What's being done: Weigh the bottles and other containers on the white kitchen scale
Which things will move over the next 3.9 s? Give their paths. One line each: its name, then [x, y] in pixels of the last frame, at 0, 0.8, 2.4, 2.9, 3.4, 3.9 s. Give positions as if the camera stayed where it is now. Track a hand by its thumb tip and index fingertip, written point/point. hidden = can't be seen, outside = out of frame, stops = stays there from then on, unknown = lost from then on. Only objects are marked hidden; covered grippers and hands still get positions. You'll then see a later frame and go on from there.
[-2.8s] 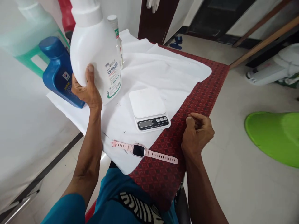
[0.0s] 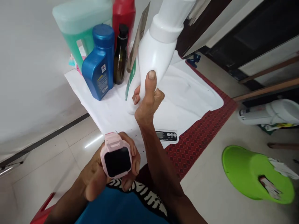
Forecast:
large white detergent jug: [152, 62] [271, 83] [240, 93] [278, 88] [284, 93] [286, 93]
pink smartwatch: [117, 161] [135, 156] [149, 156] [129, 148] [150, 161] [153, 172]
left hand: [93, 181]/[129, 156] [141, 174]/[153, 159] [159, 155]/[175, 165] [171, 163]/[151, 146] [168, 161]/[175, 158] [164, 195]/[171, 174]
right hand: [154, 74]/[135, 97] outside/[243, 137] [269, 126]/[219, 128] outside/[247, 127] outside/[274, 109] outside

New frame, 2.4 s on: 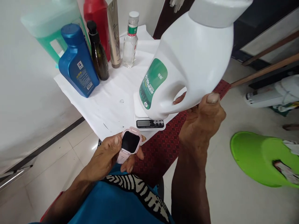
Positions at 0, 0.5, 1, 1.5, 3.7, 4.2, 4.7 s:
large white detergent jug: [185, 65] [209, 57] [240, 64] [239, 64] [243, 67] stops
pink smartwatch: [130, 142] [119, 137] [141, 148] [136, 158] hidden hidden [127, 149]
small clear bottle with white cap: [131, 42] [131, 42] [131, 42] [131, 42] [175, 92] [175, 91] [173, 64]
left hand: [120, 132]/[144, 142] [139, 141]/[127, 131] [136, 139]/[150, 138] [123, 164]/[142, 152] unknown
right hand: [211, 92]/[184, 104] [238, 62]/[207, 99] [287, 56]/[246, 81] [279, 57]/[273, 75] [156, 99]/[175, 89] [168, 99]/[184, 88] [182, 118]/[196, 110]

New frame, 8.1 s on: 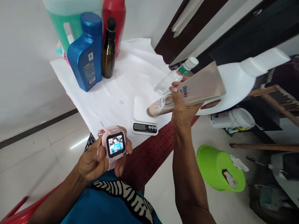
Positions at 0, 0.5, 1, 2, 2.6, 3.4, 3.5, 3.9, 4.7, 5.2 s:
pink smartwatch: [116, 144] [135, 144] [134, 131] [129, 127] [140, 143] [143, 147] [143, 147] [143, 141] [140, 148] [140, 148]
beige squeeze tube: [189, 92] [190, 93] [189, 93] [172, 51] [172, 51] [203, 45] stops
blue plastic bottle: [86, 56] [86, 56] [86, 56] [86, 56] [86, 56] [86, 56] [86, 56] [86, 56] [171, 88] [171, 89]
left hand: [106, 147]/[125, 134] [127, 144]/[138, 134] [128, 129]/[134, 128] [131, 121]/[133, 132] [142, 142]/[141, 145] [108, 103]/[103, 92] [92, 86]/[68, 68] [90, 75]/[77, 71] [162, 107]/[148, 96] [163, 107]/[150, 92]
right hand: [172, 87]/[181, 82] [168, 99]/[182, 83] [162, 101]/[175, 89] [158, 54]/[175, 51] [154, 53]/[188, 22] [170, 139]/[174, 133] [161, 144]/[164, 137] [156, 144]/[156, 148] [151, 154]/[147, 147] [177, 119]/[175, 128]

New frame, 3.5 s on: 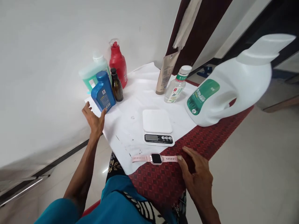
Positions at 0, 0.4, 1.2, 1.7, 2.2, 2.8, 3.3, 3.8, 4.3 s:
blue plastic bottle: [103, 94] [103, 93] [163, 99] [166, 99] [175, 98] [243, 115] [212, 106] [215, 102] [215, 102]
left hand: [107, 110]/[93, 102] [107, 103]/[99, 102] [161, 116]/[149, 109] [164, 116]/[152, 106] [169, 108]/[155, 98] [230, 122]/[212, 104] [198, 111]/[195, 96] [191, 105]/[183, 96] unknown
right hand: [178, 156]/[181, 148] [172, 157]/[174, 162] [166, 167]/[160, 158] [194, 128]/[196, 138] [196, 128]/[199, 138] [240, 140]/[232, 125] [199, 129]/[205, 124] [191, 123]/[194, 127] [187, 123]/[196, 129]

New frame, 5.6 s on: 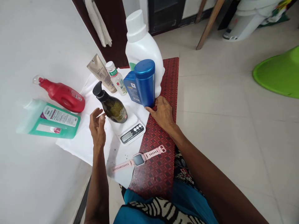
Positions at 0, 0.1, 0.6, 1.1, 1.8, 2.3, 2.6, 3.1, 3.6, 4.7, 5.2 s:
dark olive pump bottle: [113, 107] [113, 107] [99, 92] [108, 87] stops
translucent jug of green liquid: [50, 121] [50, 121] [50, 121] [50, 121] [52, 122] [51, 139] [53, 129] [98, 100] [98, 101] [76, 88] [77, 78]
left hand: [105, 115]/[101, 109] [109, 115]/[104, 109] [110, 98]/[102, 97] [118, 94]/[109, 92] [52, 123]/[37, 130] [48, 144]/[44, 155] [48, 140]/[49, 155] [93, 112]/[90, 123] [91, 120]/[80, 114] [71, 87]/[73, 98] [86, 75]/[84, 85]

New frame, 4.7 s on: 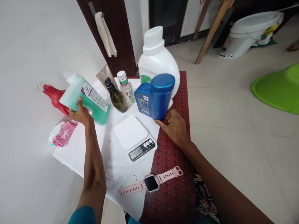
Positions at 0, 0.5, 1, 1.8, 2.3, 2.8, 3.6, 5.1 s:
translucent jug of green liquid: [86, 100] [88, 89] stops
red detergent jug with clear cap: [55, 97] [55, 97] [56, 119] [59, 174] [100, 130] [118, 116] [117, 115] [94, 108]
left hand: [77, 96]/[78, 107] [94, 84]/[90, 93] unknown

